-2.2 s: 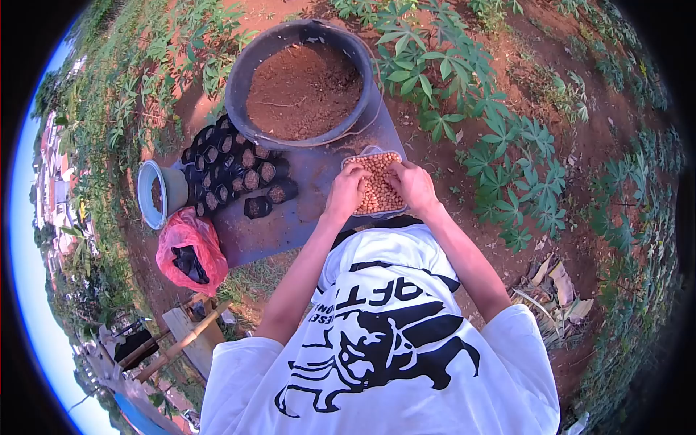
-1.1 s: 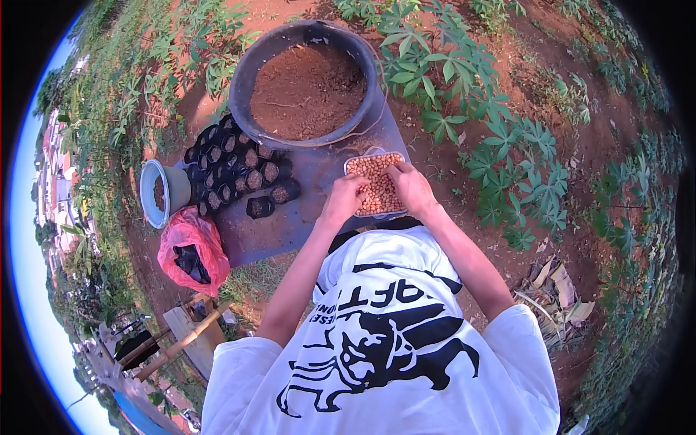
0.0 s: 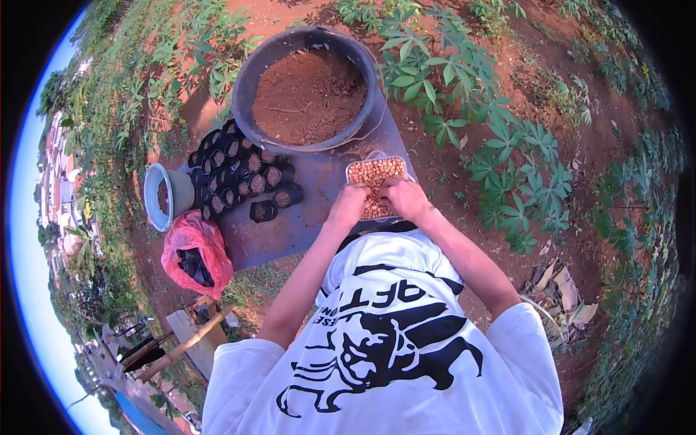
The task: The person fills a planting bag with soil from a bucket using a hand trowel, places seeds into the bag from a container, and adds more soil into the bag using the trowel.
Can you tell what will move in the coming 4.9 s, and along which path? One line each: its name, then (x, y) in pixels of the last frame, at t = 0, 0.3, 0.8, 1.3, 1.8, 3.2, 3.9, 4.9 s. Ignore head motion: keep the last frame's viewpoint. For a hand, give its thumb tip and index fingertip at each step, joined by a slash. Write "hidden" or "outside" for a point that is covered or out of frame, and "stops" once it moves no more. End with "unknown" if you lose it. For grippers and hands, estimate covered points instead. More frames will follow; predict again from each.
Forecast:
right hand: (384, 204)/(381, 198) (389, 189)/(388, 183) (390, 193)/(387, 185) stops

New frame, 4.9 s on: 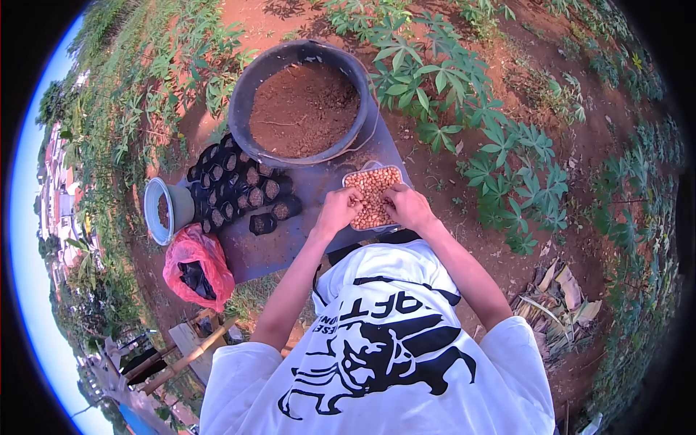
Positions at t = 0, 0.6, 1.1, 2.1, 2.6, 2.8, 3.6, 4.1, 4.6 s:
left hand: (360, 205)/(359, 198) (362, 207)/(361, 190) (339, 222)/(339, 201) (246, 249)/(245, 244) (258, 238)/(248, 218) (265, 237)/(254, 214) stops
right hand: (387, 207)/(385, 198) (370, 211)/(366, 200) (347, 222)/(343, 217) (259, 245)/(262, 239) (253, 226)/(254, 222) (257, 224)/(258, 223) stops

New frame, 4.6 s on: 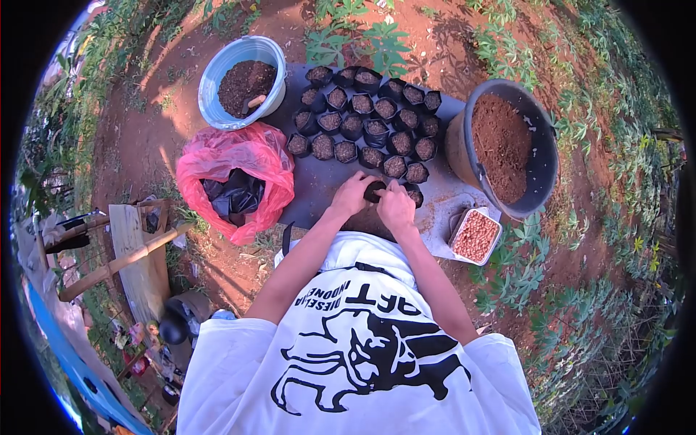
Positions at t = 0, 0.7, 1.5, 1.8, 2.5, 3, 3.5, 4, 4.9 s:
small hand trowel with wooden handle: (254, 102) (254, 102) (254, 102) (254, 102) (254, 102) (254, 102) (254, 102) (254, 102) (242, 54)
left hand: (368, 204)/(379, 179) (372, 207)/(378, 177) (370, 206)/(374, 178) (371, 207)/(376, 179) (363, 201)/(368, 183) (365, 200)/(369, 185) (362, 188)/(359, 188) (280, 146)/(272, 137) (207, 91)/(198, 74)
right hand: (383, 197)/(378, 194) (383, 198)/(378, 193) (376, 194)/(377, 190) (395, 189)/(398, 189) (389, 202)/(393, 196) (380, 211)/(387, 206) (377, 217)/(380, 210) (346, 154)/(349, 147) (250, 53)/(253, 51)

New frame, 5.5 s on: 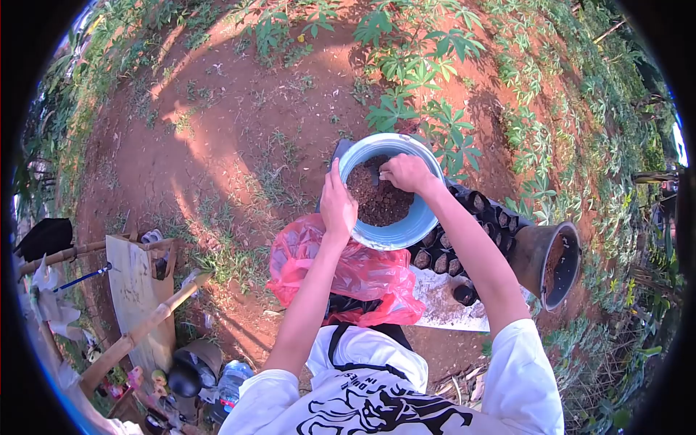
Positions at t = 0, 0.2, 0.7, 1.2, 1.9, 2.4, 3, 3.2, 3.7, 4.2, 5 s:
small hand trowel with wooden handle: (380, 177) (375, 184) (392, 185) (394, 181) (394, 181) (432, 209) (488, 311) (481, 314) (480, 311) (482, 309) (478, 283)
left hand: (344, 188)/(334, 159) (343, 187)/(334, 158) (343, 187)/(334, 159) (344, 187)/(334, 159) (344, 187)/(334, 159) (349, 188)/(336, 160) (459, 310)/(467, 298) (455, 311)/(467, 289) (457, 306)/(470, 288) (458, 303)/(471, 289) (431, 254)/(430, 245)
right hand: (384, 177)/(385, 173) (381, 186)/(382, 181) (397, 192)/(399, 187) (400, 196)/(402, 192) (400, 195)/(404, 189) (440, 228)/(443, 220) (489, 322)/(490, 318) (483, 324)/(483, 321) (482, 319)/(482, 320) (485, 316)/(482, 314) (480, 296)/(481, 292)

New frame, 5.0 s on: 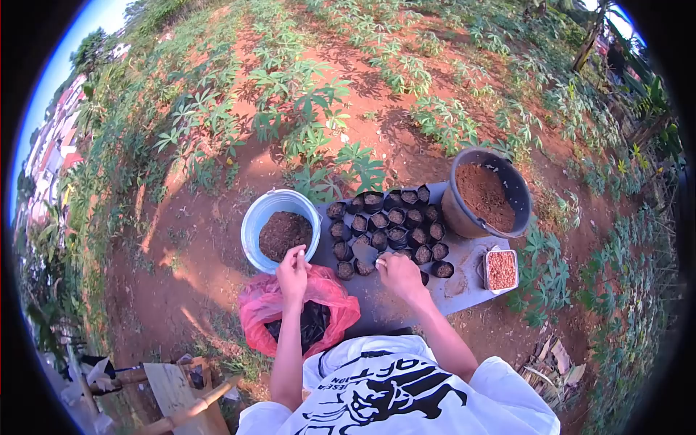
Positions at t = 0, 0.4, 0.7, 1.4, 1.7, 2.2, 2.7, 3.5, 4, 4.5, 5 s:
small hand trowel with wooden handle: (369, 254) (300, 221) (294, 226) (282, 238) (279, 235) (276, 231) (273, 229) (303, 235) (435, 283) stops
left hand: (304, 253)/(304, 248) (256, 250)/(236, 241) (255, 252)/(236, 241) (256, 252)/(237, 240) (255, 252)/(237, 241) (255, 253)/(238, 241) (255, 252)/(237, 241) (258, 254)/(236, 242) (403, 298)/(403, 281) (410, 294)/(409, 275) (410, 291)/(410, 272)
right hand: (379, 265)/(384, 261) (303, 224)/(307, 219) (280, 221)/(283, 217) (283, 237)/(288, 237) (281, 234)/(287, 233) (280, 231)/(287, 233) (279, 230)/(286, 231) (317, 240)/(323, 241) (446, 288)/(447, 291) (440, 285)/(444, 287) (435, 283)/(442, 284)

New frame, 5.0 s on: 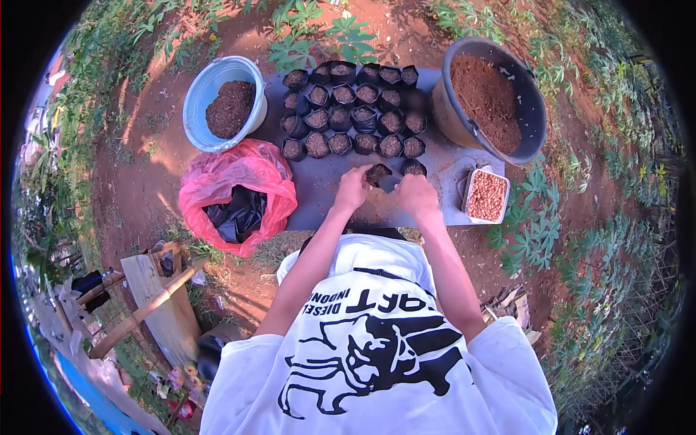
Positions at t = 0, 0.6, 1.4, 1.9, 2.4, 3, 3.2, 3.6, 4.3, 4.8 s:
small hand trowel with wooden handle: (389, 185) (389, 184) (412, 184) (418, 199) (424, 205) (428, 209) (427, 210) (428, 208) (420, 207) (408, 202)
left hand: (367, 188)/(371, 165) (369, 186)/(372, 164) (373, 188)/(375, 165) (384, 189)/(387, 168) (394, 184)/(390, 163) (391, 189)/(387, 167) (386, 192)/(384, 170) (393, 185)/(387, 170) (386, 186)/(383, 178) (376, 180)/(376, 169)
right hand: (395, 185)/(406, 189) (394, 186)/(404, 187) (419, 188)/(427, 195) (426, 205)/(430, 213) (431, 211)/(434, 215) (436, 212)/(440, 218) (435, 213)/(442, 218) (438, 211)/(442, 215) (428, 210)/(434, 215) (417, 207)/(422, 213)

